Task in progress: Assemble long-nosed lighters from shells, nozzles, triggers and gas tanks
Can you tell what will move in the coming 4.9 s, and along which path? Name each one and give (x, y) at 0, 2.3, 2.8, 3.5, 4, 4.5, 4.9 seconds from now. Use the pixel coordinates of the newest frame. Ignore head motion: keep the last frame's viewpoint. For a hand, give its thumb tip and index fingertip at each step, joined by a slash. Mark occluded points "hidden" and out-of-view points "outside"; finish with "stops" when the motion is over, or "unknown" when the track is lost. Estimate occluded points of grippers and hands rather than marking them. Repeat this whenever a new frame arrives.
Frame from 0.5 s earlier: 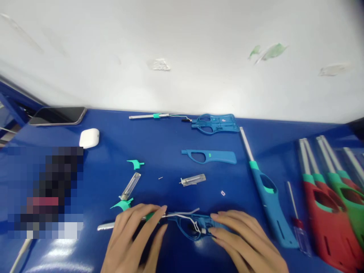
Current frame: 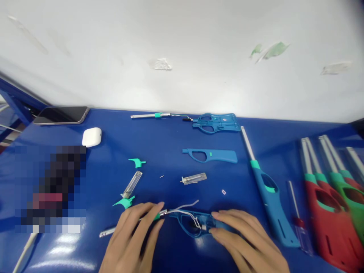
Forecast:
metal nozzle with green collar and wires: (144, 221) hidden hidden (160, 220) (157, 206) (155, 230) (155, 226)

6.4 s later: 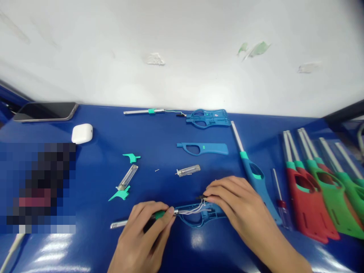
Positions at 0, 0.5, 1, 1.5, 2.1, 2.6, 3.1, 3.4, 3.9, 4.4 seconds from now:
green plastic trigger: (121, 195) (121, 195) (121, 195) (121, 195) (121, 195) (120, 195) (126, 196) (130, 198) (196, 226) (196, 220)
left hand: (164, 219)/(175, 213) (164, 217)/(176, 212) (165, 216)/(176, 212) (165, 217)/(176, 211) (128, 195)/(128, 180) (119, 194)/(113, 188) (116, 198)/(119, 195) (116, 205)/(117, 200) (171, 228)/(190, 222) (172, 219)/(190, 215)
right hand: (213, 196)/(205, 197) (219, 205)/(209, 197) (221, 217)/(213, 214) (225, 216)/(212, 217) (227, 220)/(213, 219) (230, 220)/(215, 220) (229, 219)/(215, 220) (225, 225)/(215, 222) (224, 218)/(216, 220) (227, 217)/(217, 222)

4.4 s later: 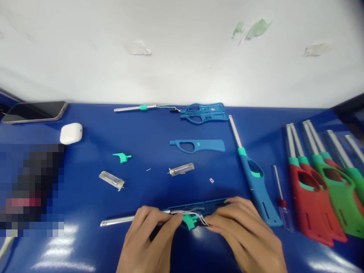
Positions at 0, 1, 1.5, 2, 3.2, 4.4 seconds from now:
right hand: (219, 220)/(209, 225) (220, 236)/(210, 237) unknown

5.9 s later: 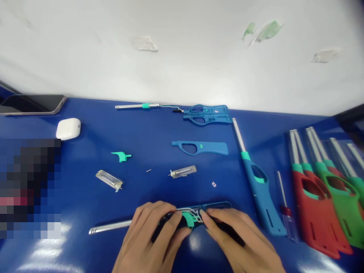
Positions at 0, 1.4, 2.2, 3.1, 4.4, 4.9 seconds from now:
open blue lighter shell half: (202, 212) (201, 212) (201, 216) (197, 223) (199, 228) (199, 227)
metal nozzle with green collar and wires: (138, 222) (137, 226) (136, 225) (135, 223) (135, 229) (133, 234)
green plastic trigger: (189, 218) (188, 220) (188, 222) (187, 225) (190, 228) (192, 228)
left hand: (179, 226)/(182, 218) (179, 225)/(183, 217) (153, 227)/(166, 216) (158, 226)/(164, 217) (136, 233)/(158, 221) (139, 242)/(158, 228)
right hand: (220, 247)/(203, 218) (211, 220)/(202, 225) (220, 228)/(208, 222) (207, 241)/(192, 218) (212, 239)/(196, 222) (209, 235)/(198, 215)

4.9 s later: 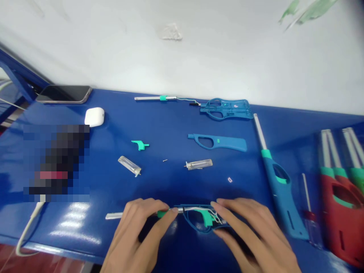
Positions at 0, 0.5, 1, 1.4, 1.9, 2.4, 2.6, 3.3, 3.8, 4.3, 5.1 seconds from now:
open blue lighter shell half: (214, 217) (216, 216) (217, 215) (217, 215) (216, 216) (217, 215) (217, 216) (220, 219) (223, 223) (224, 224) (227, 224)
metal nozzle with green collar and wires: (151, 215) (155, 217) (159, 220) (161, 219) (160, 218) (160, 215) (160, 216) (164, 217) (167, 218) (167, 216) (168, 215)
green plastic trigger: (207, 218) (210, 225) hidden hidden hidden hidden (212, 224) (218, 225) (223, 225) (224, 225) hidden
left hand: (156, 223)/(174, 213) (171, 268)/(177, 218) (160, 233)/(181, 217) (154, 231)/(181, 216) (158, 229)/(180, 214) (157, 225)/(181, 212) (157, 230)/(180, 214) (158, 230)/(184, 215) (165, 233)/(191, 218) (161, 227)/(192, 213) (161, 224)/(193, 211)
right hand: (223, 226)/(214, 206) (199, 217)/(192, 210) (206, 215)/(192, 217) (208, 213)/(194, 215) (205, 214)/(194, 216) (201, 215)/(195, 215) (200, 215)/(193, 211) (206, 215)/(200, 216) (204, 214)/(202, 219) (202, 215)/(201, 214) (209, 214)/(204, 219)

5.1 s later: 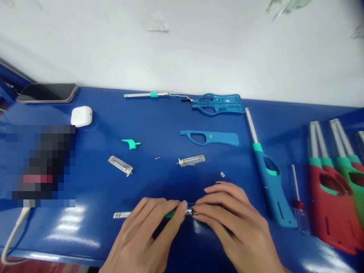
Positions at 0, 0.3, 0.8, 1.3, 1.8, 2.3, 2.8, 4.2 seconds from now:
metal nozzle with green collar and wires: (161, 213) (162, 215) (162, 216) (162, 216) (162, 217) (163, 218) (163, 216) (164, 206)
left hand: (154, 223)/(185, 208) (157, 229)/(185, 213) (159, 227)/(185, 213) (160, 228)/(184, 214) (161, 229)/(184, 214) (166, 227)/(186, 212) (163, 229)/(186, 213) (161, 212)/(186, 201)
right hand: (201, 209)/(196, 215) (204, 208)/(198, 216) (202, 209)/(198, 218) (202, 211)/(196, 207) (208, 211)/(196, 213) (210, 211)/(197, 215) (209, 212)/(194, 213) (202, 214)/(192, 208)

